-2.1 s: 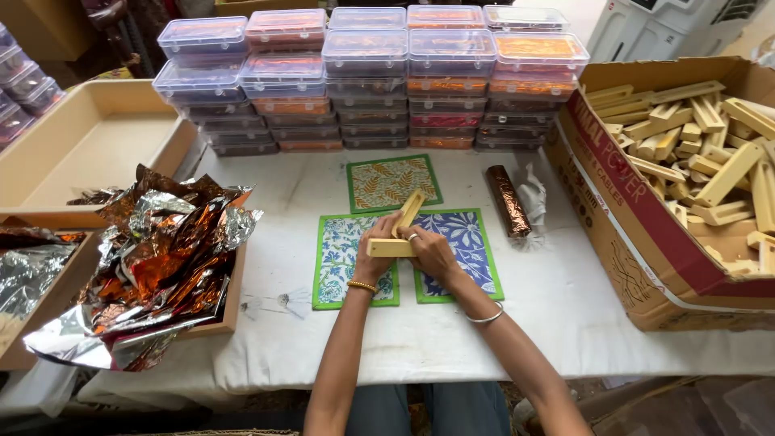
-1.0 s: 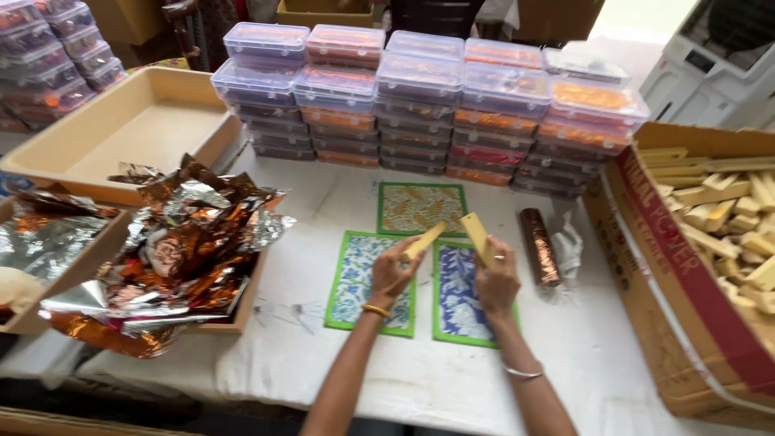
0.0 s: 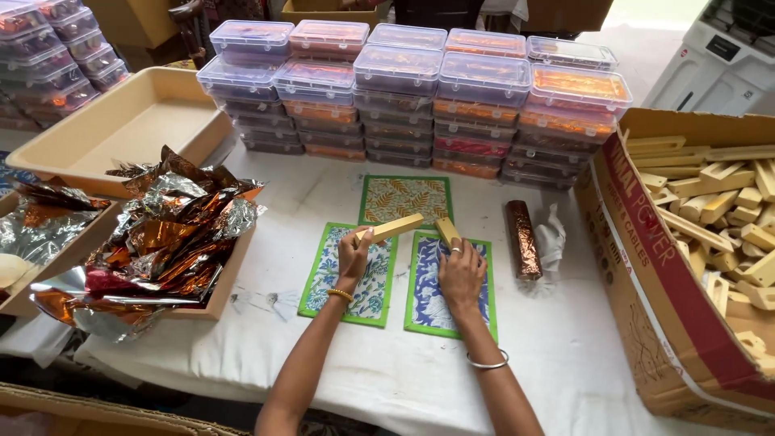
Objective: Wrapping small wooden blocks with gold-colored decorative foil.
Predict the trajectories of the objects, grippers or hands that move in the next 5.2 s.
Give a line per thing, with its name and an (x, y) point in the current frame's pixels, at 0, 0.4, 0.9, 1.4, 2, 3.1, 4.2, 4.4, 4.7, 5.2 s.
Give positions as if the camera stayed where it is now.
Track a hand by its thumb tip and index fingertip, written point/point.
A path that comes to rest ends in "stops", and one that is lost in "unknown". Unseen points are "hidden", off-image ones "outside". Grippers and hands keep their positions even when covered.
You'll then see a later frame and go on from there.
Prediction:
slotted wooden block: (391, 228) (389, 229) (380, 232) (367, 240) (397, 274) (396, 254) (394, 255) (395, 254) (397, 255) (402, 256)
slotted wooden block: (453, 241) (440, 240) (422, 241) (425, 249) stops
white wiping cloth: (551, 239) (551, 239) (551, 239) (551, 239) (515, 233) (368, 253) (377, 262) (376, 267) (373, 269) (383, 277)
left hand: (370, 229)/(375, 225) (372, 230)/(376, 228) (373, 243)/(370, 234) (362, 254)/(353, 241) (376, 265)/(381, 260) (380, 265)/(370, 250) (375, 264)/(372, 246) (372, 263)/(369, 245) (375, 266)/(371, 249) (378, 266)/(368, 258)
right hand: (442, 255)/(456, 240) (439, 254)/(450, 236) (433, 256)/(433, 236) (457, 230)/(462, 225) (517, 227)/(522, 219) (379, 269)/(378, 252) (383, 271)/(375, 258) (384, 274)/(375, 259) (388, 277)/(375, 261) (386, 271)/(385, 258)

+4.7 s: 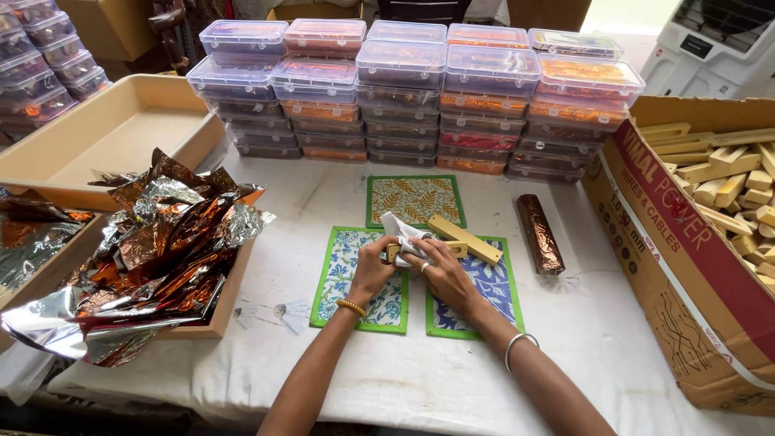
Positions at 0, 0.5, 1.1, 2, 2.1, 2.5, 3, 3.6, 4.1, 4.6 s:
slotted wooden block: (427, 252) (433, 253) (421, 246) (431, 252) (430, 252) (427, 249) (420, 249) (412, 246) (426, 253) (418, 251)
white wiping cloth: (404, 235) (409, 239) (411, 251) (418, 242) (418, 241) (410, 254) (412, 248) (415, 252) (396, 266) (433, 249)
left hand: (403, 259)/(402, 241) (406, 261)/(397, 250) (399, 255)/(373, 209) (399, 261)/(403, 241) (396, 261)/(403, 239) (394, 259)/(404, 239) (400, 261)/(398, 230) (398, 254)/(395, 237) (403, 262)/(404, 245) (402, 264)/(398, 243)
right hand: (416, 272)/(404, 253) (415, 265)/(415, 251) (411, 277)/(409, 254) (405, 276)/(418, 249) (411, 274)/(416, 250) (418, 261)/(422, 244) (424, 261)/(425, 240) (431, 256)/(423, 244) (418, 270)/(408, 255) (442, 258)/(442, 244)

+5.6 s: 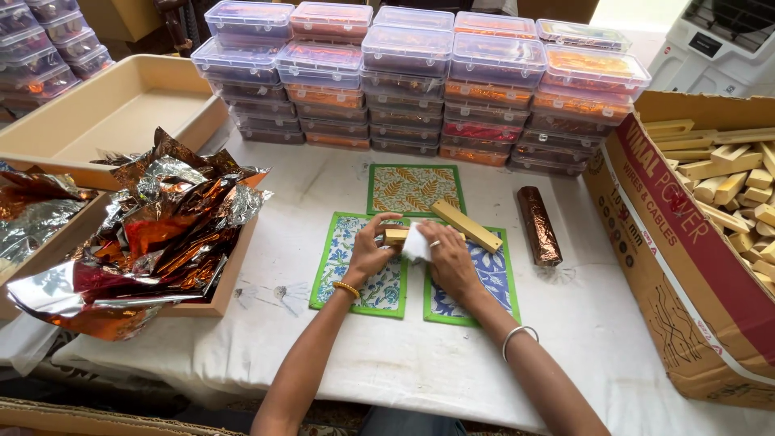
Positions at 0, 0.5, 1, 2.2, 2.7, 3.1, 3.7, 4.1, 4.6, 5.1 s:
white wiping cloth: (417, 242) (403, 240) (425, 237) (437, 229) (438, 229) (427, 238) (408, 253) (430, 232) (430, 234) (438, 230)
left hand: (397, 249)/(400, 214) (410, 245)/(407, 214) (403, 246)/(399, 232) (419, 251)/(423, 232) (419, 250)/(414, 225) (421, 252)/(421, 228) (419, 250)/(415, 220) (413, 240)/(389, 205) (411, 236)/(380, 198) (400, 228)/(404, 224)
right hand: (429, 254)/(420, 225) (409, 254)/(406, 223) (429, 243)/(428, 226) (434, 240)/(434, 232) (436, 240)/(434, 233) (407, 264)/(402, 258) (402, 263)/(399, 250) (428, 238)/(429, 234) (428, 255)/(431, 236) (433, 248)/(443, 230)

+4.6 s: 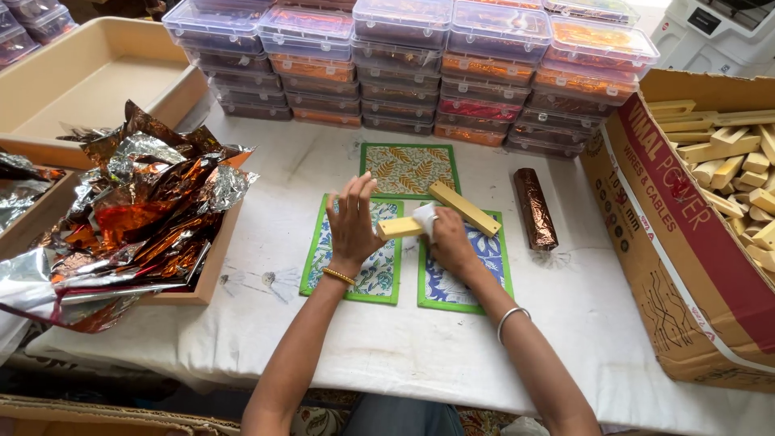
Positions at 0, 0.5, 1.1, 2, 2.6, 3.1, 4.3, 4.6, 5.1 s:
slotted wooden block: (413, 226) (416, 218) (421, 221) (416, 223) (422, 222) (429, 225) (420, 222) (426, 222) (415, 235)
white wiping cloth: (425, 218) (433, 215) (435, 211) (432, 212) (445, 218) (407, 230) (429, 226) (410, 233) (404, 229)
left hand: (406, 221)/(374, 180) (394, 212)/(398, 208) (408, 235)/(406, 195) (404, 238)/(399, 198) (403, 234)/(396, 203) (408, 237)/(400, 202) (397, 237)/(401, 212) (399, 244)/(413, 208) outside/(506, 414)
right hand: (423, 240)/(426, 220) (428, 233)/(438, 214) (436, 216)/(441, 208) (433, 218)/(445, 199) (446, 219)/(447, 208) (414, 232)/(413, 221) (448, 226)/(439, 216) (422, 250)/(410, 228) (430, 249)/(412, 224)

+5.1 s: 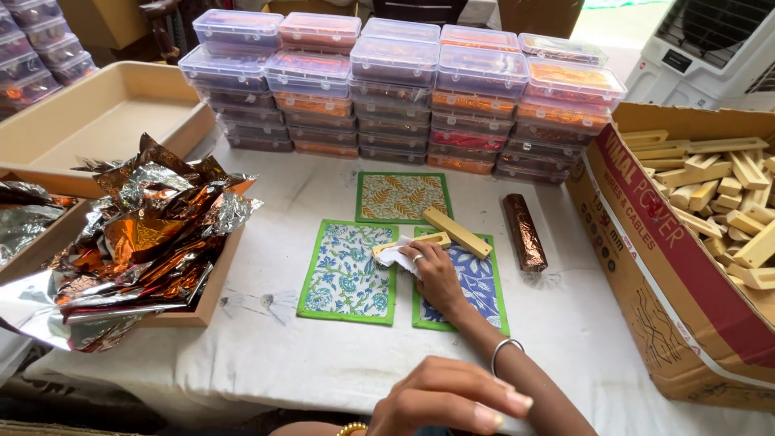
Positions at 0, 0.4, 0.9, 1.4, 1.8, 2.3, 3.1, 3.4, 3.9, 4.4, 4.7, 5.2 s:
white wiping cloth: (395, 254) (393, 256) (404, 250) (415, 244) (402, 256) (408, 254) (398, 258) (412, 251) (419, 247) (423, 245) (392, 255) (430, 234)
left hand: (490, 431)/(480, 410) (518, 426)/(528, 379) (481, 272)/(465, 223) (400, 263)/(395, 239) (398, 260)/(395, 230) (393, 258)/(382, 229) (396, 269)/(395, 234) (392, 268)/(393, 236) stops
right hand: (419, 273)/(402, 249) (418, 274)/(402, 249) (412, 281)/(404, 251) (428, 263)/(422, 240) (414, 267)/(403, 247) (420, 259)/(411, 241) (418, 262)/(403, 252) (428, 250)/(419, 242) (436, 248)/(425, 241) (435, 246)/(427, 238) (410, 263)/(395, 250) (437, 245)/(440, 234)

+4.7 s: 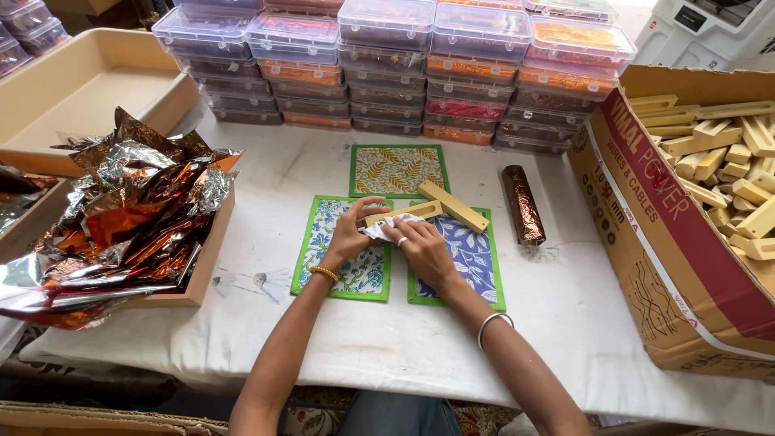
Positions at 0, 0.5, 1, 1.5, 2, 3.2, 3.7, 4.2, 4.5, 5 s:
white wiping cloth: (386, 229) (426, 207) (375, 228) (414, 208) (408, 206) (377, 233) (423, 206) (408, 208) (423, 206) (420, 204)
left hand: (387, 239)/(384, 202) (388, 238)/(383, 205) (377, 235)/(378, 194) (390, 243)/(381, 195) (390, 239)/(380, 194) (363, 205)/(380, 203) (363, 203)/(381, 202) (389, 222)/(383, 201) (384, 228)/(388, 203) (388, 223)/(382, 206)
right hand: (405, 237)/(389, 224) (432, 218)/(436, 207) (377, 254)/(369, 220) (401, 236)/(416, 198) (403, 229)/(408, 197) (368, 261)/(374, 219) (409, 227)/(426, 197) (401, 233)/(408, 198) (422, 225)/(425, 194) (435, 222)/(426, 194)

